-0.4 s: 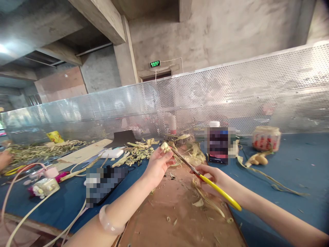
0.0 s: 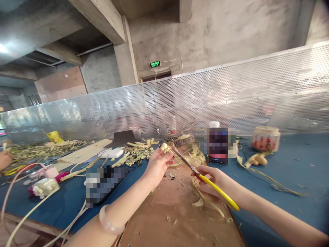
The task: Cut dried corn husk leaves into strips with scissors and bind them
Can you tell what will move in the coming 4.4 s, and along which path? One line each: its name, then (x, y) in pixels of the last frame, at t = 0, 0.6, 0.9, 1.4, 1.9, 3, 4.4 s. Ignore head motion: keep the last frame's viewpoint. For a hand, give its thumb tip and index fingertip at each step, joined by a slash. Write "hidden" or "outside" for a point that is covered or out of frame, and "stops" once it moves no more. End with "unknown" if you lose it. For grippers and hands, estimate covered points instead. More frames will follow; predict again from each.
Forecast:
small rolled corn husk bundle: (164, 148) (163, 147) (162, 147) (161, 145) (159, 144) (162, 145) (159, 143)
left hand: (173, 153)/(170, 149) (172, 153)/(168, 151) (170, 151)/(167, 150) (168, 149)/(165, 147) (167, 148)/(164, 145) (169, 150)/(166, 146) (166, 148)/(163, 148)
right hand: (197, 186)/(193, 180) (194, 183)/(194, 182) (197, 176)/(197, 183) (195, 181)/(193, 182) (192, 182)/(189, 179) (193, 186)/(190, 180) (195, 179)/(197, 185)

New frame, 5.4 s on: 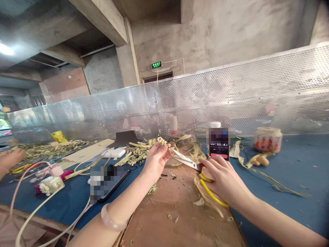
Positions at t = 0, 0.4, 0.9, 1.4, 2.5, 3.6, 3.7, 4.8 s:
right hand: (202, 175)/(198, 162) (205, 173)/(200, 161) (204, 174)/(200, 161) (204, 174)/(201, 162) (207, 173)/(202, 165) (204, 174)/(202, 167) stops

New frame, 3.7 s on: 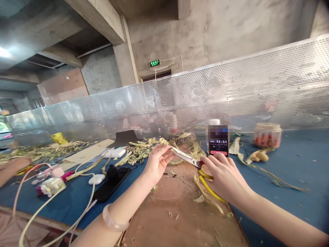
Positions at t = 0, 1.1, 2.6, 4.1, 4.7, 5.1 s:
left hand: (169, 147)/(165, 147) (168, 148)/(166, 148) (171, 150)/(168, 140) (171, 150)/(169, 141) (173, 151)/(170, 143) (174, 152)/(172, 145)
right hand: (203, 172)/(201, 164) (206, 171)/(203, 165) (209, 168)/(202, 157) (204, 166)/(203, 157) (203, 171)/(202, 158) (205, 170)/(202, 159)

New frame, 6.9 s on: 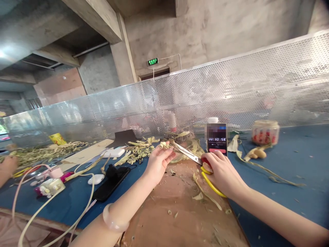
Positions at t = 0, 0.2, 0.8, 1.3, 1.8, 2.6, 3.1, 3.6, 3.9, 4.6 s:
left hand: (172, 150)/(169, 144) (171, 150)/(168, 145) (172, 150)/(169, 147) (173, 152)/(171, 148) (175, 154)/(174, 149) (172, 151)/(170, 147) stops
right hand: (205, 167)/(202, 163) (205, 168)/(202, 164) (199, 171)/(201, 164) (198, 173)/(200, 163) (200, 171)/(200, 163) (199, 173)/(200, 164) (201, 172)/(201, 165) (204, 170)/(201, 166) (205, 165)/(205, 159) (201, 170)/(200, 161)

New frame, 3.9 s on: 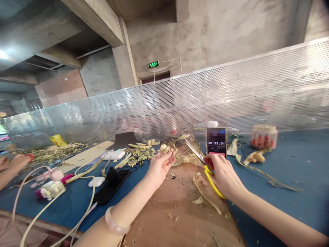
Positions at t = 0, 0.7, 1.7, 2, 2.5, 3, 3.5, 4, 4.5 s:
scissors with yellow and red handles: (205, 161) (199, 169) (200, 168) (200, 168) (201, 167) (199, 169) (199, 169) (200, 169) (204, 163)
right hand: (205, 169)/(205, 163) (201, 174)/(200, 165) (204, 173)/(203, 168) (205, 171)/(204, 166) (201, 173)/(203, 166) (200, 174)/(202, 167) (202, 175)/(201, 167) (204, 174)/(203, 169) (203, 168)/(205, 162)

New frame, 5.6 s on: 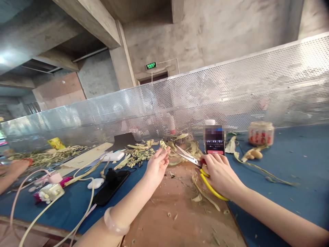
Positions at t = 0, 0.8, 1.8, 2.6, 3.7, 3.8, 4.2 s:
left hand: (167, 152)/(164, 148) (168, 152)/(166, 151) (171, 154)/(169, 152) (172, 156)/(169, 147) stops

